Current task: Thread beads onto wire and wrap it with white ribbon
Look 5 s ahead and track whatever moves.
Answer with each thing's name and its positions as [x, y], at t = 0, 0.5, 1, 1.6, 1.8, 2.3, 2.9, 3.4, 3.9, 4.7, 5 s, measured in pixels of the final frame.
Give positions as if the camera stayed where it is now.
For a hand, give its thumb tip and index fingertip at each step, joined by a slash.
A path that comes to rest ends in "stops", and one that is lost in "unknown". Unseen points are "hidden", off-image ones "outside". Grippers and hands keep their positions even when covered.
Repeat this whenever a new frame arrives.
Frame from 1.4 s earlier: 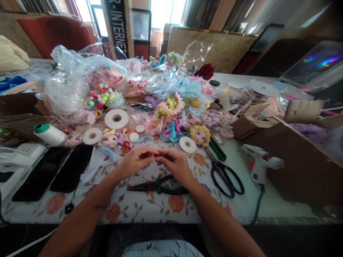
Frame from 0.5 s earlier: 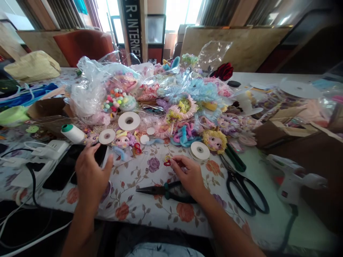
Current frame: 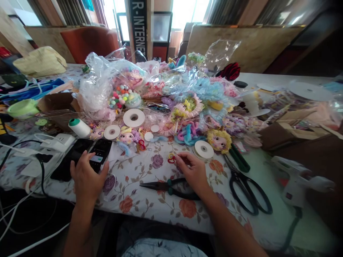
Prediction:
red keychain clasp: [171, 161] [171, 160] [170, 161] [173, 153] [173, 154] [173, 156] hidden hidden hidden [173, 158] [171, 158]
left hand: [107, 161]/[94, 151] [107, 162]/[96, 152] [105, 157]/[93, 148] [179, 161]/[179, 151] [178, 161]/[177, 152] [175, 159]/[177, 155] [174, 160]/[179, 157] [174, 160]/[178, 156] [173, 159]/[176, 154] [172, 158]/[177, 157] [173, 160]/[174, 159]

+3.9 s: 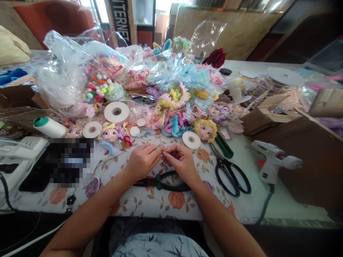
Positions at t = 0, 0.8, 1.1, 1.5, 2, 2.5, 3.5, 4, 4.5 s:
red keychain clasp: hidden [160, 152] [158, 152] [159, 154] [158, 154] [157, 153] [158, 154] [158, 153] [155, 162]
left hand: [160, 153]/[163, 148] [159, 153]/[164, 150] [160, 154]/[161, 153] [159, 155]/[162, 155] [160, 156]/[164, 153] [158, 154]/[160, 156] [160, 156]/[160, 159] [160, 155]/[163, 155] [160, 155]/[161, 156]
right hand: [163, 153]/[167, 154] [165, 152]/[164, 153] [164, 153]/[163, 155] [164, 153]/[163, 154] [165, 157]/[163, 156] [164, 156]/[162, 155] [166, 161]/[159, 159] [164, 156]/[164, 157] [162, 157]/[163, 158]

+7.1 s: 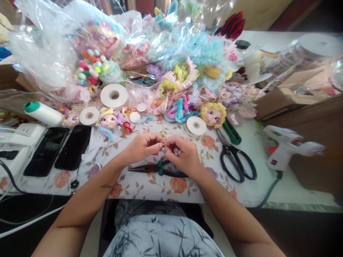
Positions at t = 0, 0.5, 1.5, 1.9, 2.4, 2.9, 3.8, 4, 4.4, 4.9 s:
red keychain clasp: [161, 146] [160, 146] [163, 137] [164, 139] [165, 140] [166, 140] [142, 134] stops
left hand: [163, 145]/[164, 147] [163, 146]/[163, 147] [162, 138]/[166, 138] [163, 139]/[166, 138] [161, 146]/[170, 145] [165, 139]/[166, 138] [144, 133]/[146, 135] [141, 127]/[145, 130] [150, 128]/[145, 139] [138, 121]/[138, 132]
right hand: [167, 148]/[165, 149] [167, 149]/[161, 150] [167, 139]/[165, 138] [169, 140]/[169, 141] [168, 139]/[169, 141] [170, 139]/[171, 140] [181, 128]/[182, 131] [178, 130]/[179, 132] [170, 136]/[172, 138] [157, 146]/[154, 150]

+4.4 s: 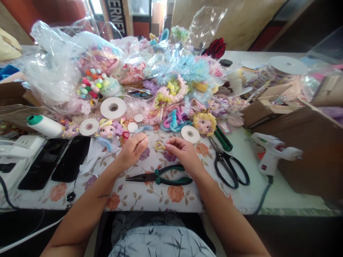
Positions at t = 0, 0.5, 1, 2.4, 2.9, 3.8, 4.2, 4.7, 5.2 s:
red keychain clasp: [138, 144] [137, 144] [134, 138] [135, 144] [131, 146] [137, 139] [138, 129] [146, 135] hidden
red keychain clasp: [126, 135] [126, 135] [126, 135] [126, 135] [126, 135] [126, 135] [126, 128] [146, 133] hidden
left hand: [147, 138]/[142, 148] [136, 131]/[136, 141] [148, 137]/[148, 137] [135, 132]/[137, 142] [169, 184]/[182, 183] [128, 138]/[128, 132] [133, 133]/[129, 126] [126, 136]/[129, 135] [127, 130]/[127, 130]
right hand: [166, 144]/[167, 147] [154, 155]/[151, 159] [156, 146]/[150, 146] [196, 177]/[188, 169] [167, 145]/[156, 138] [136, 142]/[136, 143] [136, 127]/[134, 126] [142, 126]/[143, 124] [150, 132]/[152, 122]

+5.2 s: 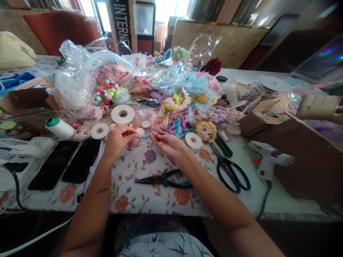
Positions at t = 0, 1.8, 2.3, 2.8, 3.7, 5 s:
yellow keychain clasp: [166, 151] [166, 151] [166, 151] [164, 149] [172, 142] [172, 141]
left hand: [138, 134]/[137, 134] [151, 138]/[152, 140] [152, 140]/[154, 141] [153, 140]/[155, 140] [164, 146]/[164, 144] [163, 148]/[165, 144]

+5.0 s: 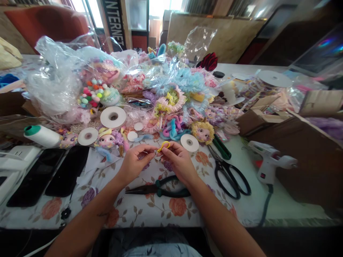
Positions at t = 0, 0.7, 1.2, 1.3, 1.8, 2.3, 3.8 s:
yellow keychain clasp: [163, 146] [165, 152] [165, 153] [164, 153] [166, 156] [166, 156] [163, 153]
left hand: [155, 154]/[157, 149] [153, 153]/[157, 149] [155, 155]/[160, 150] [155, 154]/[159, 151] [154, 156]/[156, 158] [154, 157]/[154, 162] [154, 155]/[153, 157]
right hand: [163, 148]/[164, 148] [157, 154]/[159, 153] [158, 154]/[156, 154] [158, 153]/[157, 154] [157, 155]/[157, 158] [157, 156]/[157, 159] [157, 155]/[155, 153]

